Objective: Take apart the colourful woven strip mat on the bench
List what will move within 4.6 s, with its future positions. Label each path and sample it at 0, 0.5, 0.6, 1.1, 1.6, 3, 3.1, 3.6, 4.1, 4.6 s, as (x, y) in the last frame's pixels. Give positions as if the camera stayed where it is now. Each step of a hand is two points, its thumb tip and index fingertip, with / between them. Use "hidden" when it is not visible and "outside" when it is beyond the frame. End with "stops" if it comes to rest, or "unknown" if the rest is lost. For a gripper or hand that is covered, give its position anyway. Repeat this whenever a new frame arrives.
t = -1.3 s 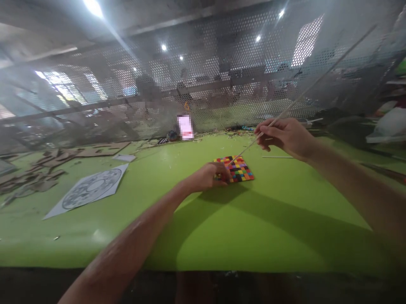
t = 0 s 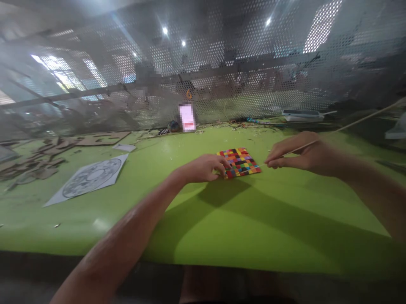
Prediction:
colourful woven strip mat: (239, 162) (239, 162) (239, 162) (239, 162) (239, 162) (236, 160) (236, 160) (234, 162) (224, 146) (220, 143)
long thin wooden stick: (330, 134) (335, 140) (332, 141) (327, 158) (316, 174) (314, 221) (313, 229) (309, 225) (300, 211) (295, 196)
left hand: (217, 175)/(226, 181) (216, 177)/(228, 184) (216, 178)/(226, 185) (230, 182)/(227, 178) (228, 173)/(235, 175) (228, 171)/(238, 173) (229, 171)/(237, 174) (227, 159)/(228, 161) (214, 144)/(206, 139) (210, 142)/(205, 134)
right hand: (269, 165)/(268, 165) (272, 168)/(270, 168) (273, 167)/(271, 168) (274, 170)/(267, 175) (273, 174)/(267, 183) (258, 183)/(256, 192) (256, 182)/(256, 193) (254, 189)/(255, 195) (247, 184)/(231, 173) (257, 174)/(245, 180)

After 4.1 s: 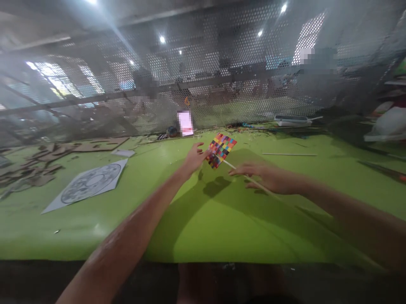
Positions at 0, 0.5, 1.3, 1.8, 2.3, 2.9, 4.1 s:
colourful woven strip mat: (221, 149) (217, 147) (193, 145) (212, 150) (217, 154) (214, 155) (222, 155)
long thin wooden stick: (292, 208) (287, 194) hidden hidden hidden hidden hidden
left hand: (211, 148)/(204, 143) (207, 145)/(203, 139) (196, 143)/(194, 141) (214, 144)/(212, 141) (216, 150)/(214, 145) (214, 151)/(212, 147) (222, 151)/(218, 148)
right hand: (243, 185)/(228, 175) (253, 175)/(241, 181) (260, 163)/(256, 168) (226, 152)/(238, 159) (229, 160)/(239, 167) (231, 159)/(234, 162) (230, 161)/(231, 164)

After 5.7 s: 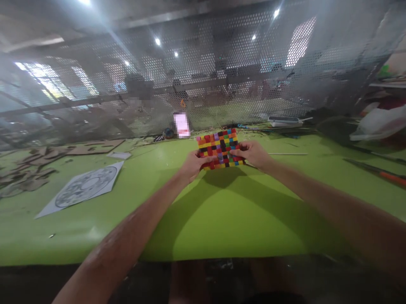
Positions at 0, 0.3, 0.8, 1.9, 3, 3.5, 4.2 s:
colourful woven strip mat: (219, 149) (219, 148) (217, 150) (217, 149) (211, 164) (216, 177) (210, 165)
left hand: (217, 156)/(214, 151) (217, 154)/(213, 150) (215, 154)/(212, 149) (213, 153)/(210, 148) (205, 167)/(208, 162) (211, 175)/(208, 169) (208, 167)/(206, 162)

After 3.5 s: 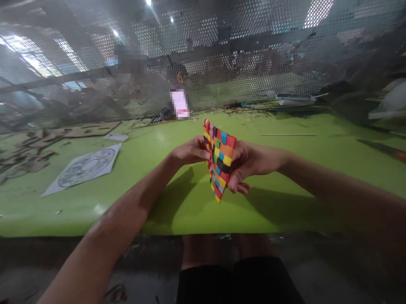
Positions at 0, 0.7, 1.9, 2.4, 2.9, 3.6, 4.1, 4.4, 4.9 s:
colourful woven strip mat: (218, 158) (211, 145) (214, 124) (220, 122) (216, 123) (213, 121) (215, 128) (220, 131) (219, 152)
left hand: (212, 156)/(209, 151) (209, 148)/(207, 144) (205, 133)/(204, 128) (212, 131)/(209, 123) (211, 133)/(206, 122) (210, 133)/(205, 122) (212, 137)/(206, 119) (212, 130)/(198, 99) (221, 135)/(213, 127)
right hand: (234, 189)/(232, 185) (223, 172)/(226, 171) (236, 130)/(231, 127) (241, 115)/(241, 121) (238, 119)/(235, 117) (236, 124)/(233, 115) (234, 133)/(234, 131) (230, 142)/(229, 138) (231, 131)/(233, 128)

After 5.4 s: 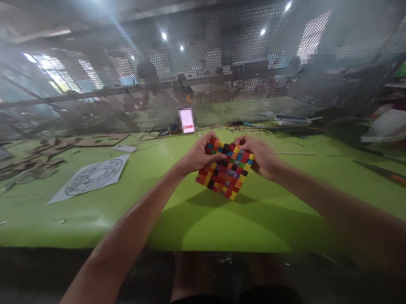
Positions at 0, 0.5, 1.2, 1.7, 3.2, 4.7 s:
colourful woven strip mat: (225, 169) (224, 167) (218, 170) (220, 169) (222, 151) (223, 150)
left hand: (229, 157)/(216, 147) (230, 158)/(217, 148) (222, 162)/(215, 150) (222, 160)/(214, 149) (217, 142)/(217, 146) (218, 141)/(216, 143)
right hand: (237, 149)/(238, 145) (237, 148)/(234, 147) (227, 152)/(229, 151) (233, 145)/(232, 146) (229, 150)/(231, 153) (230, 150)/(234, 154)

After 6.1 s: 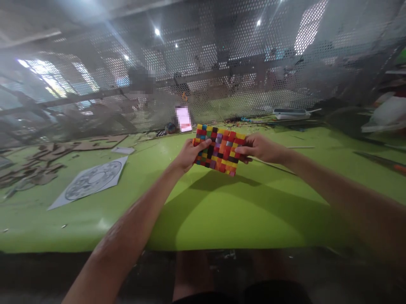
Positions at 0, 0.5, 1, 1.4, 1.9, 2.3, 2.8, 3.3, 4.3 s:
colourful woven strip mat: (219, 149) (217, 150) (214, 142) (214, 144) (208, 152) (206, 143) (220, 145) (220, 153) (218, 147)
left hand: (212, 139)/(211, 141) (210, 140)/(211, 142) (207, 136)/(208, 140) (209, 136)/(209, 140) (203, 142)/(201, 145) (201, 138)/(199, 138) (204, 135)/(208, 135) (214, 144)/(213, 145) (214, 140)/(208, 137)
right hand: (232, 151)/(241, 157) (235, 155)/(242, 158) (234, 145)/(235, 143) (233, 144)/(238, 141) (235, 160)/(237, 158) (233, 149)/(238, 151) (235, 143)/(235, 133) (238, 145)/(234, 138) (242, 138)/(243, 136)

